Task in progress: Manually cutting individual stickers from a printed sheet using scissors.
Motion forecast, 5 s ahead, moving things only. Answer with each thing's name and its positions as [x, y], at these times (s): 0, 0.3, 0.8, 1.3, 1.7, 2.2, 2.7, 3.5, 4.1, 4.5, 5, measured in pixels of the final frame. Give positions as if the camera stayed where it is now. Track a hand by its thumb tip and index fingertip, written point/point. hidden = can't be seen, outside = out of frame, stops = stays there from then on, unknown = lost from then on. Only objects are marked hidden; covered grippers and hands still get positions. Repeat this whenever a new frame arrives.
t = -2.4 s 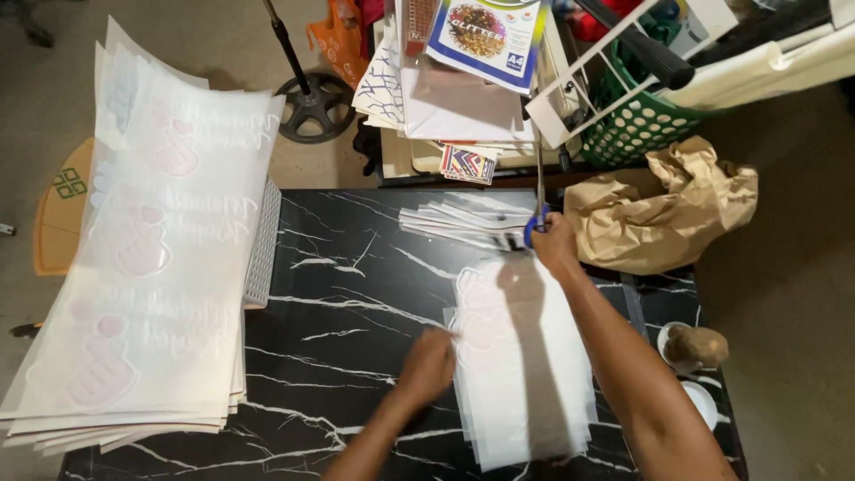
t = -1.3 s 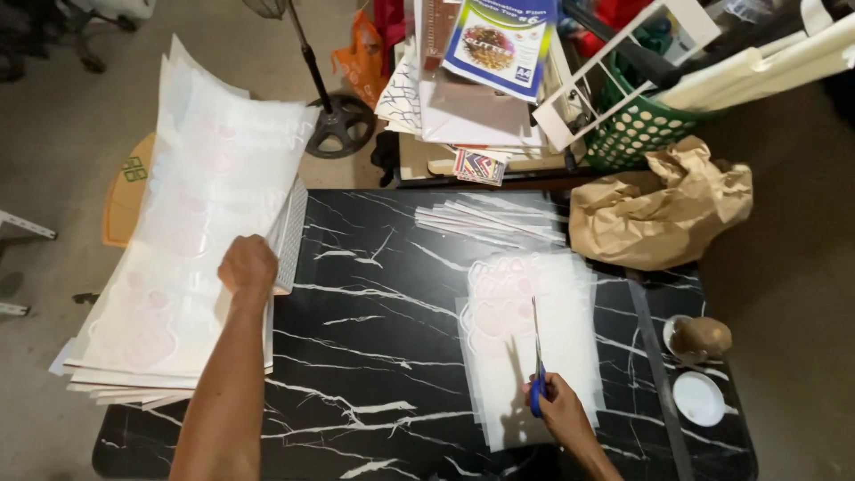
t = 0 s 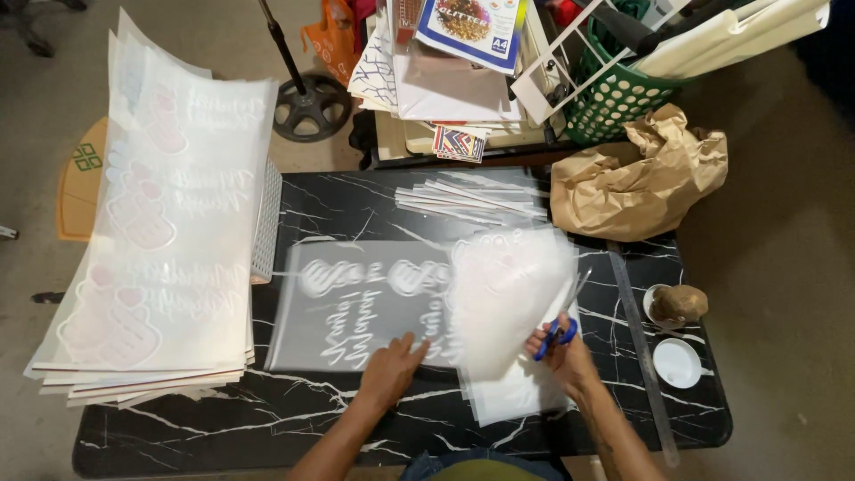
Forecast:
blue-handled scissors: [560, 321] [574, 316] [579, 317] [577, 306] [617, 284] [502, 395] [483, 387] [480, 374] [477, 342] [478, 335] [466, 308]
translucent printed sticker sheet: [421, 305] [415, 301] [412, 310] [410, 311] [421, 307] [420, 295] [415, 296] [413, 310] [397, 321] [370, 335] [361, 335]
left hand: [408, 367]/[426, 344] [387, 362]/[407, 335] [382, 355]/[349, 368] [422, 369]/[430, 356] [452, 337]/[460, 339] [468, 328]/[464, 325] [462, 337]/[456, 328] [457, 356]/[456, 346] [459, 364]/[460, 354] [459, 375]/[458, 361] [454, 376]/[448, 354]
right hand: [564, 313]/[544, 329] [561, 312]/[557, 327] [556, 326]/[557, 324] [555, 318]/[559, 317] [586, 302]/[610, 307] [503, 402]/[494, 421] [477, 394]/[478, 410] [474, 376]/[471, 391] [473, 344]/[472, 361] [472, 338]/[473, 358] [459, 307]/[463, 328]

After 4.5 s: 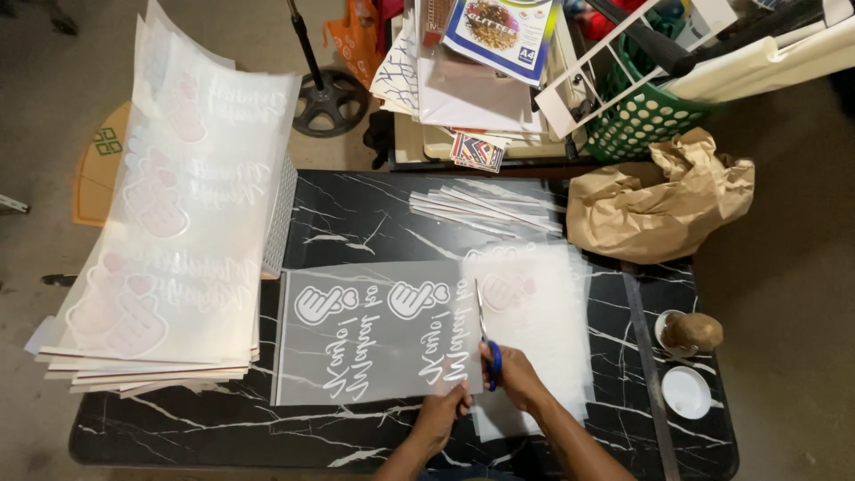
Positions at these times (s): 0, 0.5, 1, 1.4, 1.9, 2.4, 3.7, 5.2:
blue-handled scissors: [488, 341] [477, 313] [472, 310] [560, 287] [501, 406] [485, 394] [479, 366] [469, 325]
translucent printed sticker sheet: [381, 334] [372, 333] [374, 329] [450, 310] [460, 287] [454, 293] [421, 329] [411, 336]
left hand: [466, 380]/[465, 365] [461, 380]/[456, 358] [448, 374]/[451, 367] [431, 355]/[434, 352] [460, 334]/[455, 326] [455, 343]/[452, 332] [459, 380]/[454, 368] [454, 388]/[450, 380]
right hand: [482, 344]/[482, 364] [470, 312]/[473, 333] [461, 327]/[465, 324] [540, 306]/[560, 306] [504, 415]/[495, 437] [478, 402]/[478, 417] [471, 367]/[466, 377] [459, 326]/[458, 337]

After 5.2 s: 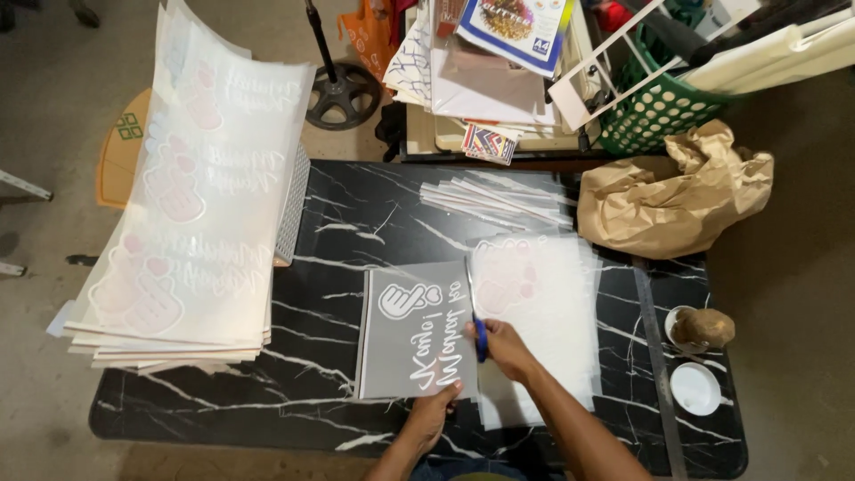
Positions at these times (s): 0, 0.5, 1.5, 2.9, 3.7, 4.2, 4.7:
blue-handled scissors: [477, 321] [534, 297] [487, 390] [486, 381] [482, 374] [472, 344] [510, 361]
translucent printed sticker sheet: [418, 330] [482, 312] [505, 302] [503, 318] [507, 324] [516, 335] hidden
narrow sheet edge strip: hidden hidden hidden hidden hidden [462, 355] [451, 285]
left hand: [460, 383]/[457, 375] [424, 360]/[416, 346] [468, 342]/[459, 313] [460, 337]/[449, 311] [468, 345]/[460, 311] [465, 362]/[458, 328] [453, 294]/[449, 267]
right hand: [466, 322]/[465, 333] [530, 315]/[530, 308] [486, 394]/[477, 413] [483, 383]/[481, 402] [475, 376]/[474, 390] [466, 345]/[463, 363] [504, 367]/[500, 382]

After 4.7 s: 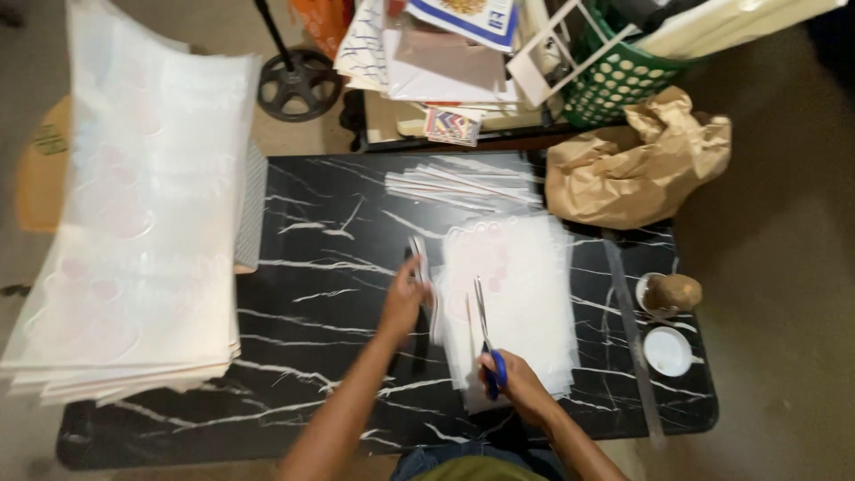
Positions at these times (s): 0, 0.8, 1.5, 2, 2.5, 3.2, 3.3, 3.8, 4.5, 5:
blue-handled scissors: [489, 347] [519, 363] [482, 362] [483, 353] [539, 301] [574, 307] [577, 307] [589, 333] [477, 356] [476, 354]
translucent printed sticker sheet: [147, 207] [147, 207] [145, 221] [181, 221] [386, 294] [399, 290] [400, 292] [409, 280] [410, 278] [416, 287]
narrow sheet edge strip: [423, 278] [424, 187] stops
left hand: [427, 285]/[421, 258] [423, 214]/[420, 205] [221, 215]/[219, 223] [257, 199]/[246, 199] [417, 341]/[426, 328] [388, 343]/[354, 344] [392, 345]/[364, 354] [451, 316]/[456, 317] [453, 320]/[456, 322] [458, 328]/[456, 331]
right hand: [484, 354]/[481, 369] [515, 375]/[508, 385] [475, 380]/[477, 386] [475, 368]/[476, 374] [545, 296]/[518, 308] [549, 310]/[550, 311] [552, 312]/[554, 313] [574, 334]/[571, 334] [474, 364]/[470, 379] [471, 362]/[468, 375]

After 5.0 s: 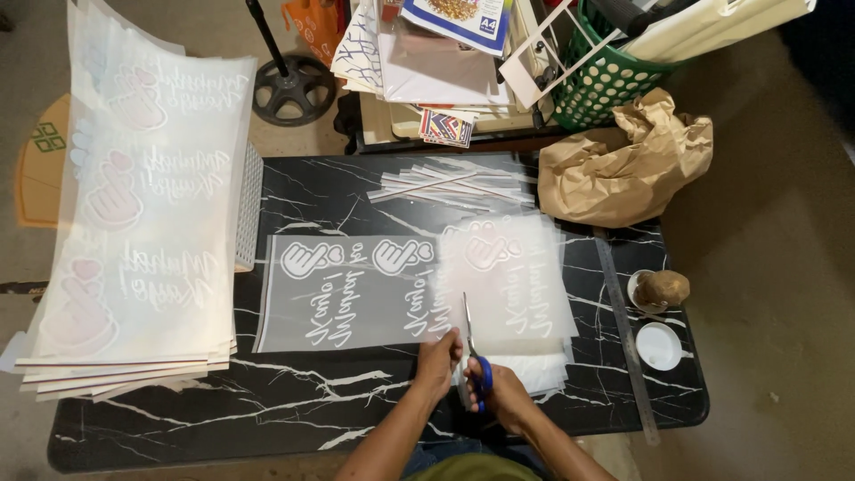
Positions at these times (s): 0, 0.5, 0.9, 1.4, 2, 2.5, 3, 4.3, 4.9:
blue-handled scissors: [474, 354] [471, 343] [469, 329] [464, 303] [458, 306] [540, 276] [484, 385] [462, 342] [457, 310]
translucent printed sticker sheet: [414, 287] [405, 307] [387, 315] [363, 319] [355, 325] [433, 293] [441, 276] [405, 305] [399, 317]
left hand: [456, 330]/[454, 332] [457, 343]/[453, 331] [456, 351]/[447, 333] [455, 356]/[448, 337] [449, 357]/[437, 335] [414, 340]/[418, 337] [443, 321]/[439, 313] [446, 348]/[445, 342] [447, 361]/[443, 347]
right hand: [469, 362]/[466, 375] [469, 345]/[465, 362] [464, 334]/[461, 350] [460, 306]/[466, 327] [449, 313]/[452, 326] [521, 294]/[546, 298] [485, 394]/[481, 416] [458, 341]/[456, 357] [449, 311]/[449, 325]

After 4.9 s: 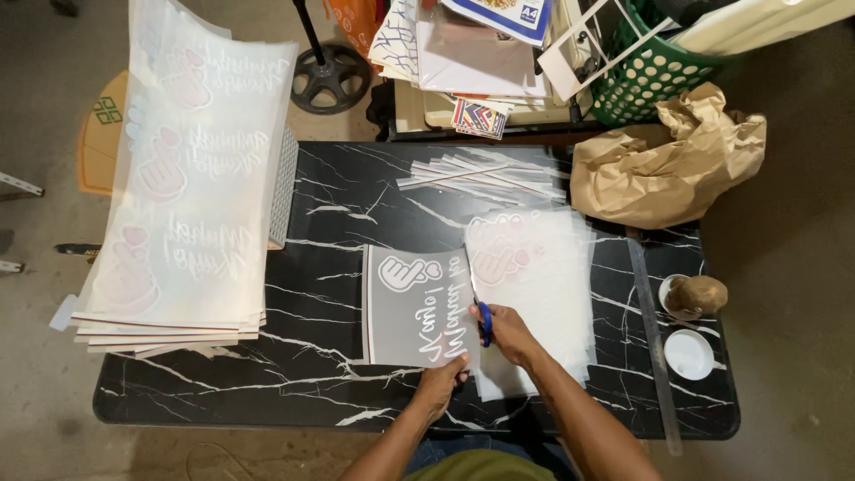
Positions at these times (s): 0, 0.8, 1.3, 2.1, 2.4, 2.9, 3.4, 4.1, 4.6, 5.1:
blue-handled scissors: [480, 305] [561, 312] [492, 361] [488, 354] [488, 358] [488, 342] [485, 332] [490, 338] [481, 321] [503, 289]
translucent printed sticker sheet: [421, 307] [504, 274] [505, 269] [501, 272] [500, 272] [514, 290] [512, 296] [515, 305] [518, 314] hidden
narrow sheet edge strip: hidden hidden hidden hidden hidden hidden hidden hidden [471, 331] [442, 264]
left hand: [466, 354]/[463, 340] [463, 310]/[467, 303] [474, 309]/[465, 283] [471, 313]/[461, 281] [469, 314]/[460, 281] [477, 336]/[470, 301] [476, 343]/[470, 308] [469, 309]/[467, 283] [470, 325]/[467, 296] [449, 283]/[430, 254]
right hand: [471, 305]/[470, 318] [551, 319]/[553, 331] [491, 365]/[485, 386] [488, 360]/[479, 379] [486, 365]/[483, 381] [484, 342]/[479, 361] [482, 334]/[482, 350] [483, 341]/[485, 357] [478, 325]/[473, 341] [489, 303]/[489, 299]

